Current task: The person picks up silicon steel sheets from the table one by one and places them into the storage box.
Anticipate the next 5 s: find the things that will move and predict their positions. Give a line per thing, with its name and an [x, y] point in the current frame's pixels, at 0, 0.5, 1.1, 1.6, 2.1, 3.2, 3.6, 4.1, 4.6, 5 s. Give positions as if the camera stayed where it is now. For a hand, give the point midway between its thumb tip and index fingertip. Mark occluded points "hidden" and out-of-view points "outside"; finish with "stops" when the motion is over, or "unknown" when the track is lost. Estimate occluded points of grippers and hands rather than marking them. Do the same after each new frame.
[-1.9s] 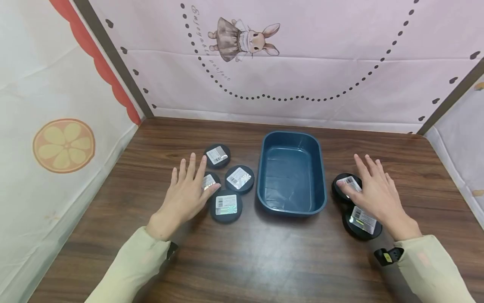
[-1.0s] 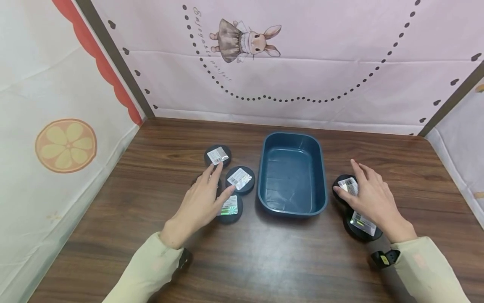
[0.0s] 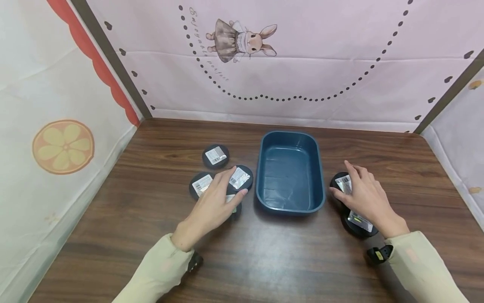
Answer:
left hand: [231, 178] [241, 178] [251, 184] [257, 188] stops
right hand: [328, 174] [326, 174] [325, 176] [325, 178] [323, 180] [324, 182] [326, 181] stops

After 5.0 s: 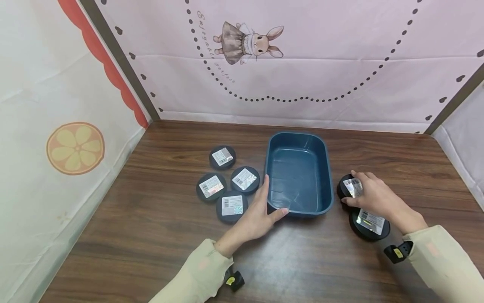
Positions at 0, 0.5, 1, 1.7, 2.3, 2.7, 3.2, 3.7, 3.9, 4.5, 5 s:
small black disc with label: [351, 188] [350, 185] [350, 182] [347, 177] [345, 173] [340, 170] [334, 168] [325, 167] [322, 166] [314, 164] [307, 160]
right hand: [336, 185] [336, 181] [333, 179] [331, 174] [328, 170] [323, 167] [319, 165] [311, 164] [307, 163] [300, 161] [294, 159]

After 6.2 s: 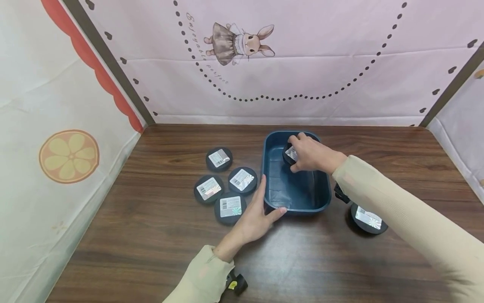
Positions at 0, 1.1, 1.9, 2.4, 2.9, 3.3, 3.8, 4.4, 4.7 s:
right hand: [280, 155] [278, 154] [274, 158] [274, 160] [273, 157] [270, 157] [272, 159] [281, 162] [284, 166]

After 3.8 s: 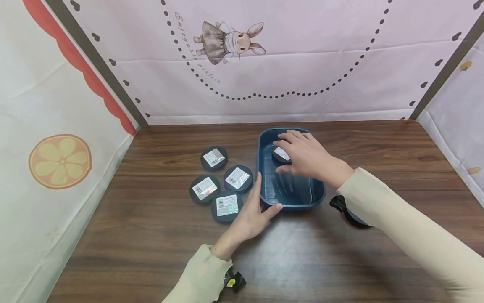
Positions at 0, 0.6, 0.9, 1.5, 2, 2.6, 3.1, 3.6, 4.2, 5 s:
right hand: [266, 157] [274, 160] [277, 164] [291, 171] [301, 183] [317, 193] [330, 195] [337, 198] [337, 203] [340, 204]

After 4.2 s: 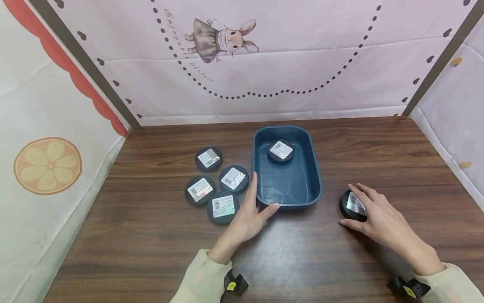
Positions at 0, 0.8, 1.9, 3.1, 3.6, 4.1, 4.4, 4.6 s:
large black disc with label: [357, 205] [356, 204] [355, 203] [347, 199] [340, 195] [333, 192] [326, 190] [322, 189]
right hand: [333, 201] [336, 202] [335, 200] [329, 196] [322, 193] [314, 190] [307, 188] [304, 187]

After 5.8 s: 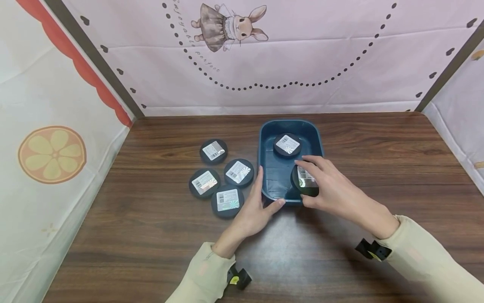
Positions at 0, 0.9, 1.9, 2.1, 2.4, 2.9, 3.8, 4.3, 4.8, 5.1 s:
large black disc with label: [307, 178] [299, 173] [294, 174] [294, 174] [294, 174] [292, 175] [288, 175] stops
right hand: [289, 178] [282, 172] [277, 176] [278, 175] [278, 175] [277, 176] [272, 176] stops

